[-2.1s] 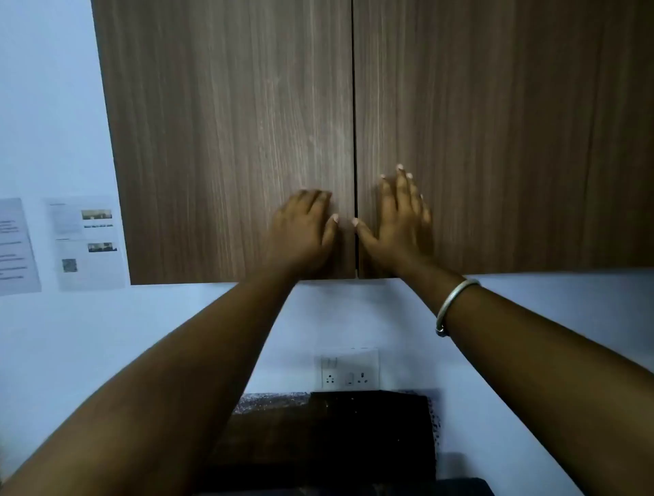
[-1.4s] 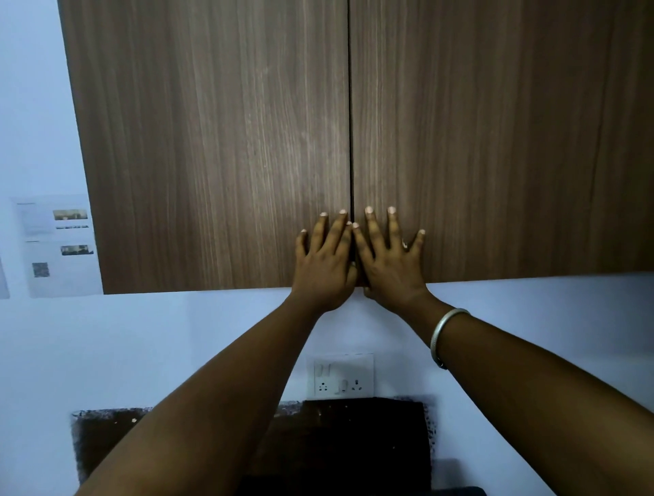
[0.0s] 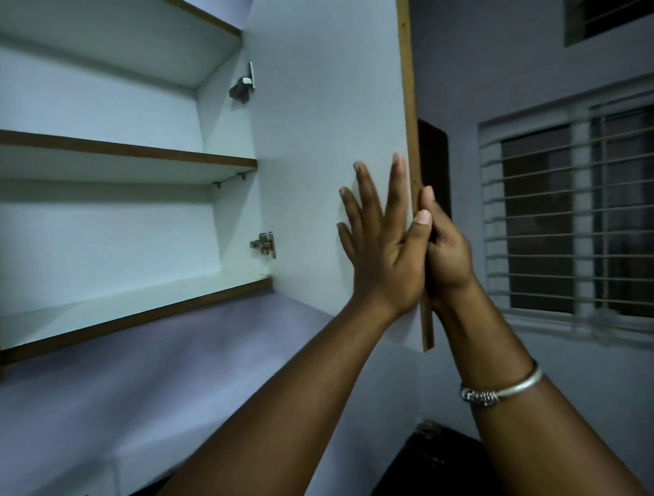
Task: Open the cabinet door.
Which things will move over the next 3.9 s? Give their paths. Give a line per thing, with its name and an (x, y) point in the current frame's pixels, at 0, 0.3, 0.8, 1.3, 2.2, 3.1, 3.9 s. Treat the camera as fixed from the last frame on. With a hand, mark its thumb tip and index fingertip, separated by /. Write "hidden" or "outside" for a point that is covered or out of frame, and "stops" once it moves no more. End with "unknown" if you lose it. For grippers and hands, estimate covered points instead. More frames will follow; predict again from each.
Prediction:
wooden cabinet door, right-hinged: (332, 148) (355, 149) (358, 148) (337, 176) hidden hidden hidden
left hand: (418, 210)/(387, 159) (469, 210)/(444, 170) (459, 200)/(450, 164) (225, 233)/(228, 201) outside unknown
right hand: (420, 200)/(388, 187) (467, 193)/(435, 196) (476, 194)/(467, 180) (243, 234)/(231, 212) outside unknown

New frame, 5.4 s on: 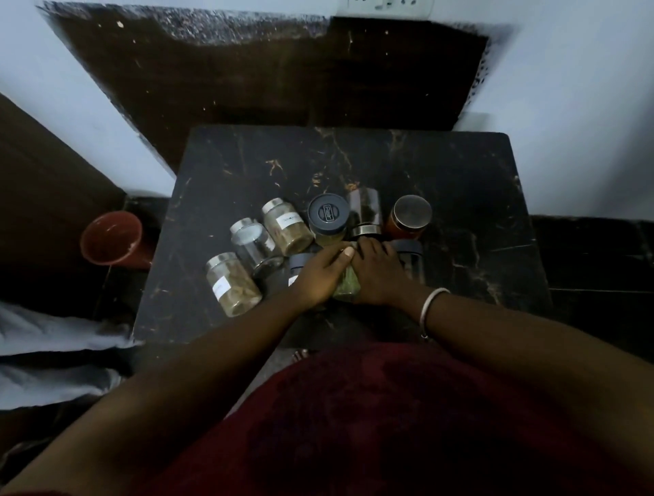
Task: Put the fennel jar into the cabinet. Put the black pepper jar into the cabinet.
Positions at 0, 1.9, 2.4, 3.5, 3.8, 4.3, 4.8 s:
fennel jar with silver lid: (346, 276) hidden hidden outside outside hidden hidden

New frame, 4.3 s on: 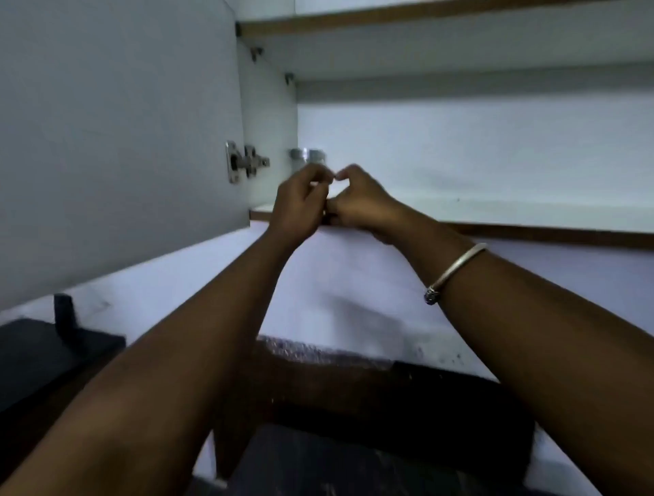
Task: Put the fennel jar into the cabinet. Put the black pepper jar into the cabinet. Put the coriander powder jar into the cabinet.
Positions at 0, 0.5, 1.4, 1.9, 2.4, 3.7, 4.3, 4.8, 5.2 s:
black pepper jar with grey lid: hidden outside outside outside (410, 172) (341, 173) stops
left hand: (323, 193)/(332, 192) outside outside outside (395, 170)/(374, 132) (317, 187)/(320, 202) (377, 328)/(386, 334) outside outside
right hand: (322, 206)/(333, 184) outside outside outside (410, 181)/(420, 130) (345, 195)/(354, 191) (377, 354)/(379, 332) outside outside

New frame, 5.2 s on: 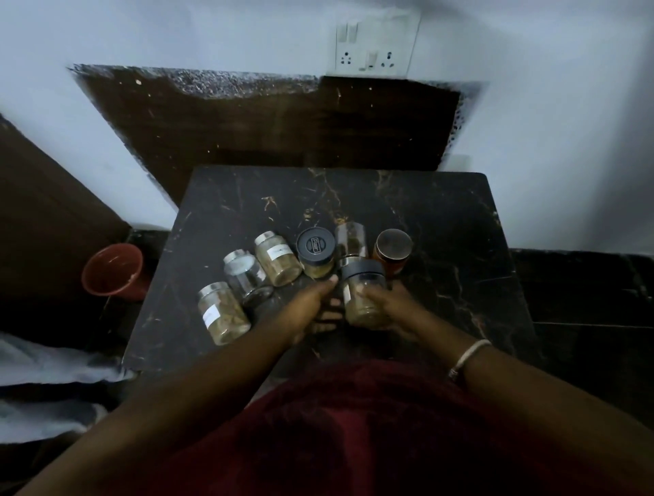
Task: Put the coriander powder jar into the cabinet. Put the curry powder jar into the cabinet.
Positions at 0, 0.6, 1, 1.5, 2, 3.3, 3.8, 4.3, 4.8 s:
coriander powder jar with grey lid: (364, 292) (353, 200) (343, 128) hidden outside hidden hidden hidden hidden
garam masala (curry powder) jar with grey lid: (317, 253) (317, 253) (317, 253) (317, 253) (317, 253) (317, 253) (310, 257) (287, 213) (329, 106)
left hand: (336, 279)/(346, 294) (336, 154)/(380, 170) (323, 72)/(364, 91) unknown
right hand: (353, 287)/(367, 285) (391, 197)/(355, 197) (392, 122)/(348, 118) unknown

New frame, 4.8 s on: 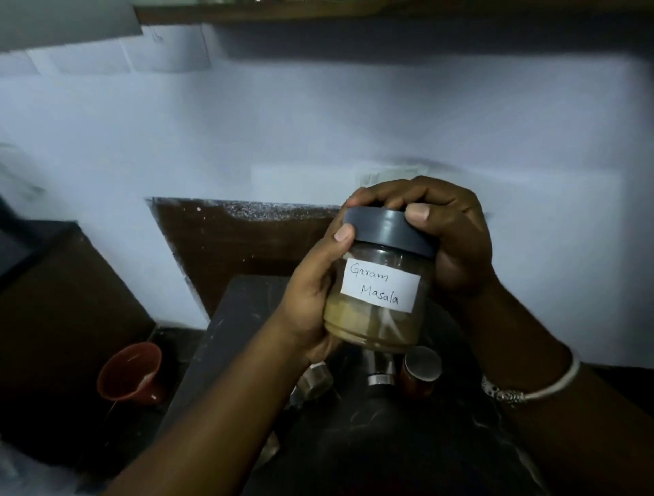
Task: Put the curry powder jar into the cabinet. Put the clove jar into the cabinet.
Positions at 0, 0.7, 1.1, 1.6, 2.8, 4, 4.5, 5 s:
garam masala (curry powder) jar with grey lid: (380, 279) (388, 101) outside outside hidden hidden hidden outside
cloves jar with silver lid: (381, 369) (381, 369) (381, 369) (381, 369) (381, 369) (359, 338) (385, 306) (394, 254)
left hand: (367, 230)/(385, 216) (370, 33)/outside outside outside (341, 176)/(353, 167) (341, 308)/(357, 307) (353, 268)/(381, 266) (362, 214)/(406, 225)
right hand: (402, 213)/(382, 213) (397, 118)/outside outside outside (347, 177)/(351, 175) (384, 279)/(339, 337) (421, 269)/(371, 286) (460, 206)/(420, 204)

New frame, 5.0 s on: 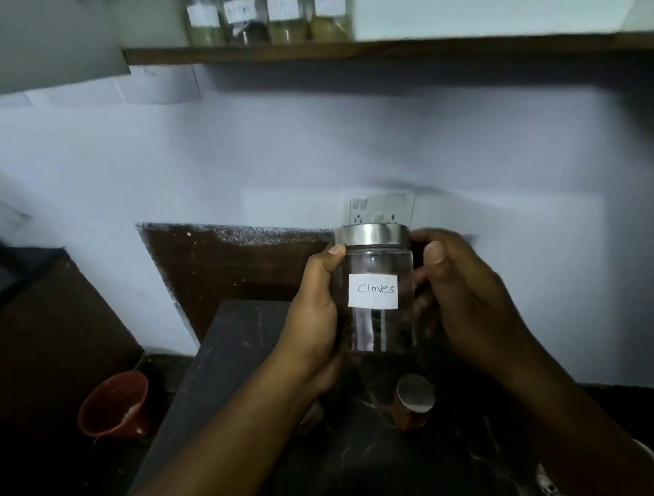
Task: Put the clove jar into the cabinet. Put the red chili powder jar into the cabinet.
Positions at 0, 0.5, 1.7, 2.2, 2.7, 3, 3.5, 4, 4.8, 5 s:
cloves jar with silver lid: (375, 288) (383, 15) (373, 4) stops
red chilli powder jar with silver lid: (413, 402) (413, 402) (413, 402) (413, 402) (409, 407) (390, 416) (423, 362) (437, 349) outside outside
left hand: (341, 250)/(387, 259) outside (322, 24)/(316, 42) (341, 91)/(335, 89) (364, 454)/(377, 421) (386, 385)/(386, 358) (375, 287)/(395, 285) (378, 274)/(406, 269) outside outside/(382, 36)
right hand: (433, 248)/(397, 241) (382, 14)/outside (369, 37)/(398, 2) (369, 129)/(377, 105) (392, 420)/(399, 388) (371, 386)/(372, 368) (417, 274)/(399, 287) (437, 250)/(411, 257) outside outside

